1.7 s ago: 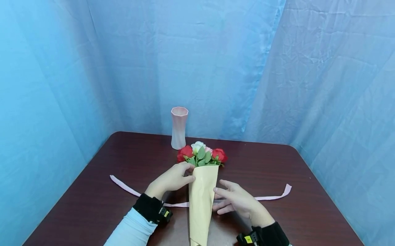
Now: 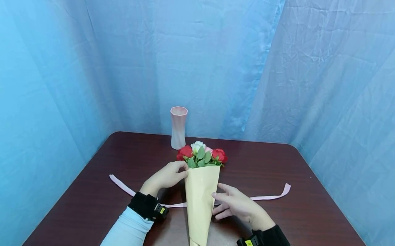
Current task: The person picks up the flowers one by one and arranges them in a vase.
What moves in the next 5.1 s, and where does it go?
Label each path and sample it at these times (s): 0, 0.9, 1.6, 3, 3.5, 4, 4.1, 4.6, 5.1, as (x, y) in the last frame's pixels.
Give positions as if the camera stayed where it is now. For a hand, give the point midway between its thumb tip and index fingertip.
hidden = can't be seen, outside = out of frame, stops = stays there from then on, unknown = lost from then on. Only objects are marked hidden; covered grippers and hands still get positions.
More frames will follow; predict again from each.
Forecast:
left hand: (189, 172) (186, 171) (170, 174) (187, 170) (196, 173) (199, 176) stops
right hand: (216, 188) (217, 188) (216, 188) (228, 163) (212, 166) (206, 173) (206, 174) (208, 174) (218, 172)

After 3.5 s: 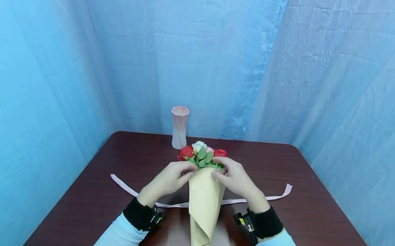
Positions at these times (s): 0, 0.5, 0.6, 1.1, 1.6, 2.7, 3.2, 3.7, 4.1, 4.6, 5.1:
yellow and green wrapping paper: (205, 202) (207, 205) (207, 206) (207, 205) (209, 205) (220, 211) (223, 212) stops
left hand: (197, 173) (200, 176) (201, 177) (202, 178) (199, 176) (199, 179) (197, 178) (197, 179) (196, 176) (198, 172) (207, 172)
right hand: (213, 166) (207, 174) (208, 174) (209, 175) (220, 172) (256, 198) (260, 212) (262, 215) (262, 204) (251, 172) (249, 159)

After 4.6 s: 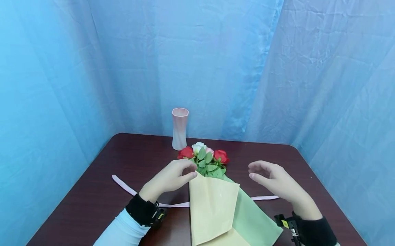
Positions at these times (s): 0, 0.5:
left hand: (198, 172) (206, 171)
right hand: (250, 171) (248, 159)

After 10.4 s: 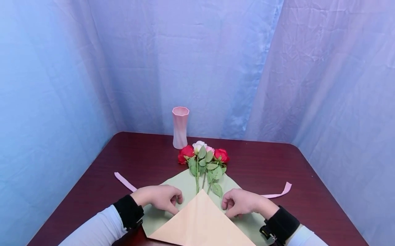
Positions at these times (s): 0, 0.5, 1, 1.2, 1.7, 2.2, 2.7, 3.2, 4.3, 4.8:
pink ribbon: (127, 183) (127, 183) (127, 183) (127, 183) (127, 183) (127, 183) (265, 199) (265, 200) (262, 186) (261, 183)
left hand: (179, 208) (182, 214) (178, 217) (177, 220) (178, 220) (178, 220) (178, 219) (179, 217) (185, 204) (183, 199)
right hand: (227, 213) (225, 214) (227, 219) (227, 222) (226, 222) (226, 222) (226, 222) (226, 221) (227, 202) (225, 198)

